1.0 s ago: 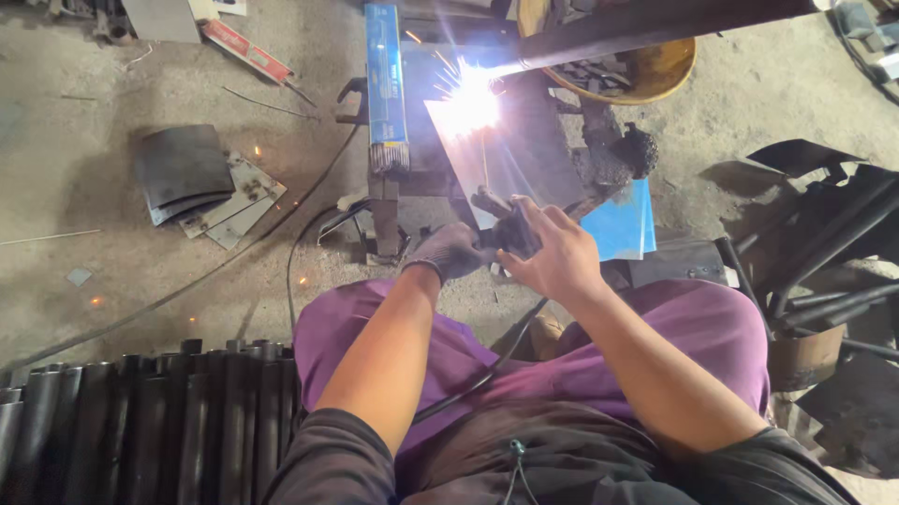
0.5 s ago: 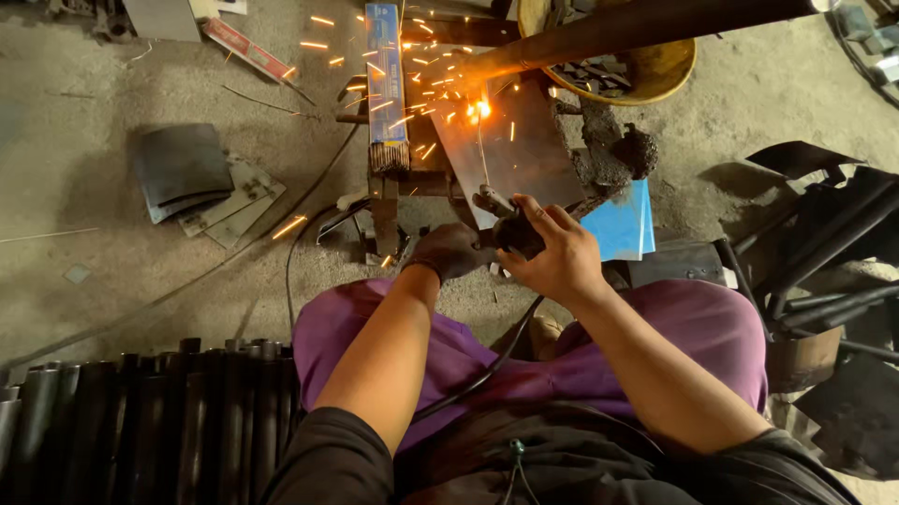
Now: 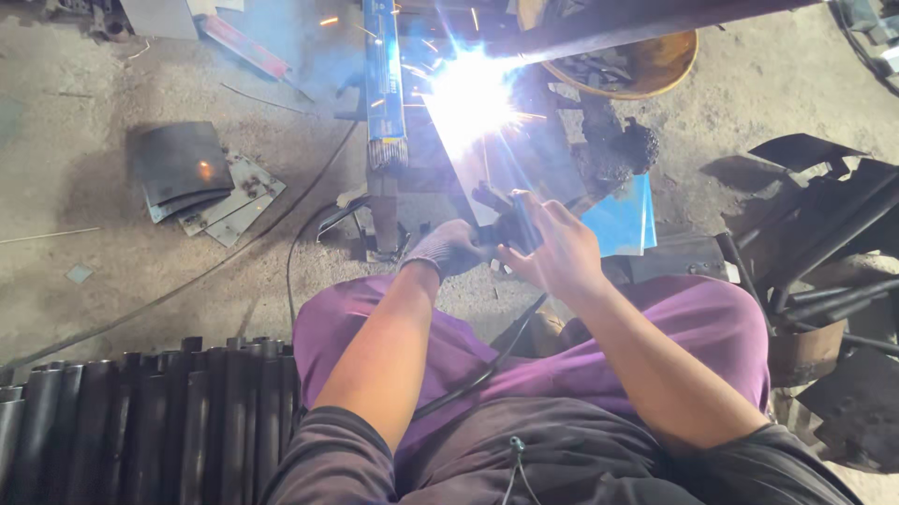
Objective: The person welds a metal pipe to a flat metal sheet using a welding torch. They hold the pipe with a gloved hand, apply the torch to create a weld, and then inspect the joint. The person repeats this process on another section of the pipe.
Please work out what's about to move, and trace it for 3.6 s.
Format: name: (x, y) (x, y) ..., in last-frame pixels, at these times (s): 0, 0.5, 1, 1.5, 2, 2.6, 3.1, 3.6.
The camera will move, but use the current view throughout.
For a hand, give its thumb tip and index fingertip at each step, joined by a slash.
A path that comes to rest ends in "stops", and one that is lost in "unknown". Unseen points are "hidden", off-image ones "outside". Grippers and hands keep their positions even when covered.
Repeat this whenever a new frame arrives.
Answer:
black welding electrode holder with rod: (503, 220) (502, 221) (503, 220) (504, 220) (499, 232) (503, 220) (505, 217) (525, 239)
left hand: (496, 251)/(477, 251) (498, 251)/(476, 251) (497, 250)/(477, 252) (497, 254)/(478, 248) (501, 258)/(478, 255) (495, 264)/(468, 260) (492, 264)/(468, 259) (493, 274)/(475, 258)
right hand: (502, 253)/(522, 188) (502, 254)/(516, 190) (504, 249)/(515, 192) (502, 253)/(519, 191) (506, 255)/(504, 202) (512, 243)/(511, 191) (513, 240)/(511, 189) (541, 260)/(551, 211)

